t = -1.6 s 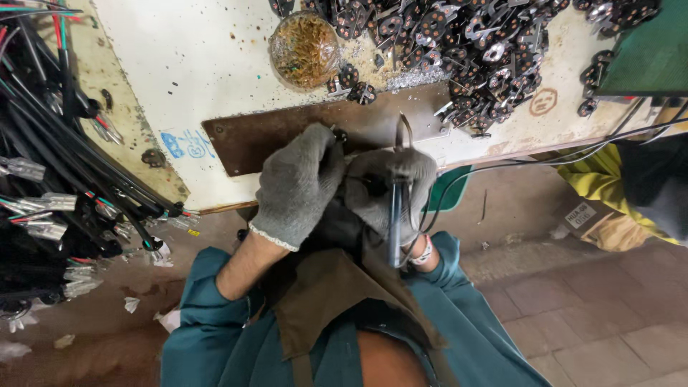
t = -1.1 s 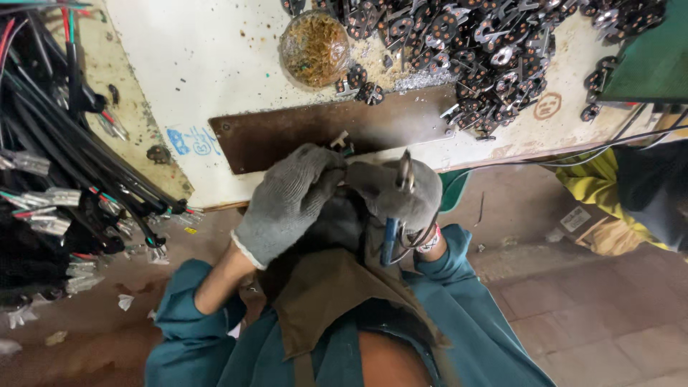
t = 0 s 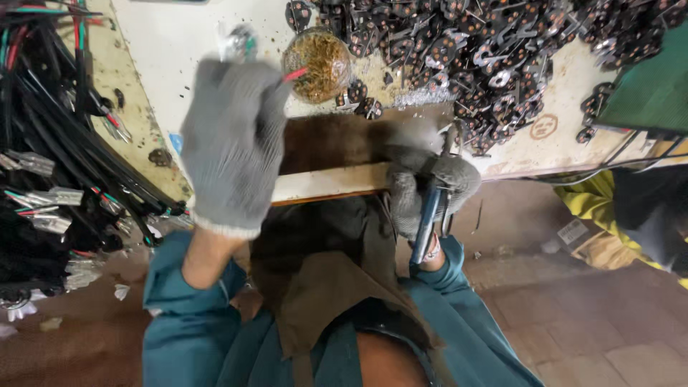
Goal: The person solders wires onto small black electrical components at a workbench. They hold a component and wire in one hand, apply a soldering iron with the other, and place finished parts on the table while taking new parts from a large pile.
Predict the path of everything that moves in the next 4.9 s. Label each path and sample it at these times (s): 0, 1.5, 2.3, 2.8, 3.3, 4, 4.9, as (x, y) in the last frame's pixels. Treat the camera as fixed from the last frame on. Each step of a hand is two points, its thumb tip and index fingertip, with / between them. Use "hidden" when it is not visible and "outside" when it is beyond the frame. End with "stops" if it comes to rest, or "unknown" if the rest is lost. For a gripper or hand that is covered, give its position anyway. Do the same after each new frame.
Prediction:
blue-handled soldering iron: (435, 193) (391, 192) (388, 218) (391, 219) (387, 218) (391, 216) (418, 194)
black cable with red and green wires: (282, 82) (243, 202) (246, 201) (248, 199) (248, 197) (247, 197) (239, 199)
small round black switch component: (239, 43) (353, 156) (350, 154) (351, 153) (354, 158) (353, 156) (340, 153)
left hand: (290, 92)/(286, 90) (340, 168)/(337, 155) (344, 163)/(339, 151) (342, 167)/(340, 158) (343, 167)/(341, 158) (343, 168)/(340, 157) (334, 166)/(329, 160)
right hand: (393, 164)/(399, 157) (351, 178)/(373, 158) (368, 209)/(372, 194) (374, 211)/(372, 192) (367, 209)/(372, 206) (372, 204)/(371, 192) (411, 173)/(414, 170)

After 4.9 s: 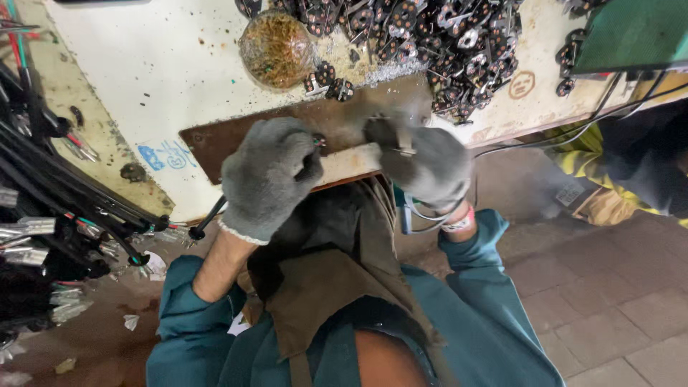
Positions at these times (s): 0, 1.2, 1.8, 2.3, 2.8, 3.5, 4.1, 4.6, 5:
blue-handled soldering iron: (405, 172) (408, 179) (424, 159) (410, 162) (390, 200) (388, 198) (408, 179) (412, 180) (405, 162)
black cable with red and green wires: hidden hidden hidden hidden (322, 182) (319, 169) (337, 179) (332, 151) (289, 112)
left hand: (315, 155)/(308, 149) (328, 160)/(321, 148) (288, 196)/(298, 170) (101, 201)/(61, 184) (309, 206)/(312, 191) (313, 185)/(306, 173) (328, 188)/(327, 182) (321, 155)/(311, 148) (291, 115)/(276, 110)
right hand: (395, 152)/(398, 148) (398, 157)/(400, 138) (392, 133)/(404, 109) (377, 136)/(397, 134) (350, 172)/(351, 157) (333, 183)/(340, 174) (345, 180)/(356, 171) (357, 154)/(368, 137) (358, 141)/(388, 127)

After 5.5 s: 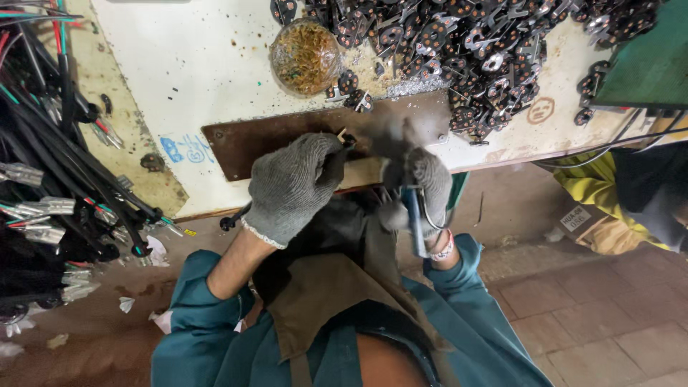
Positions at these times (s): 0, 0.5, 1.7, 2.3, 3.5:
blue-handled soldering iron: (411, 196) (404, 207) (395, 210) (391, 209) (461, 195)
right hand: (367, 177)/(388, 170) (376, 192)/(384, 182) (376, 194)/(374, 182) (369, 198)/(370, 179) (416, 170)/(419, 156)

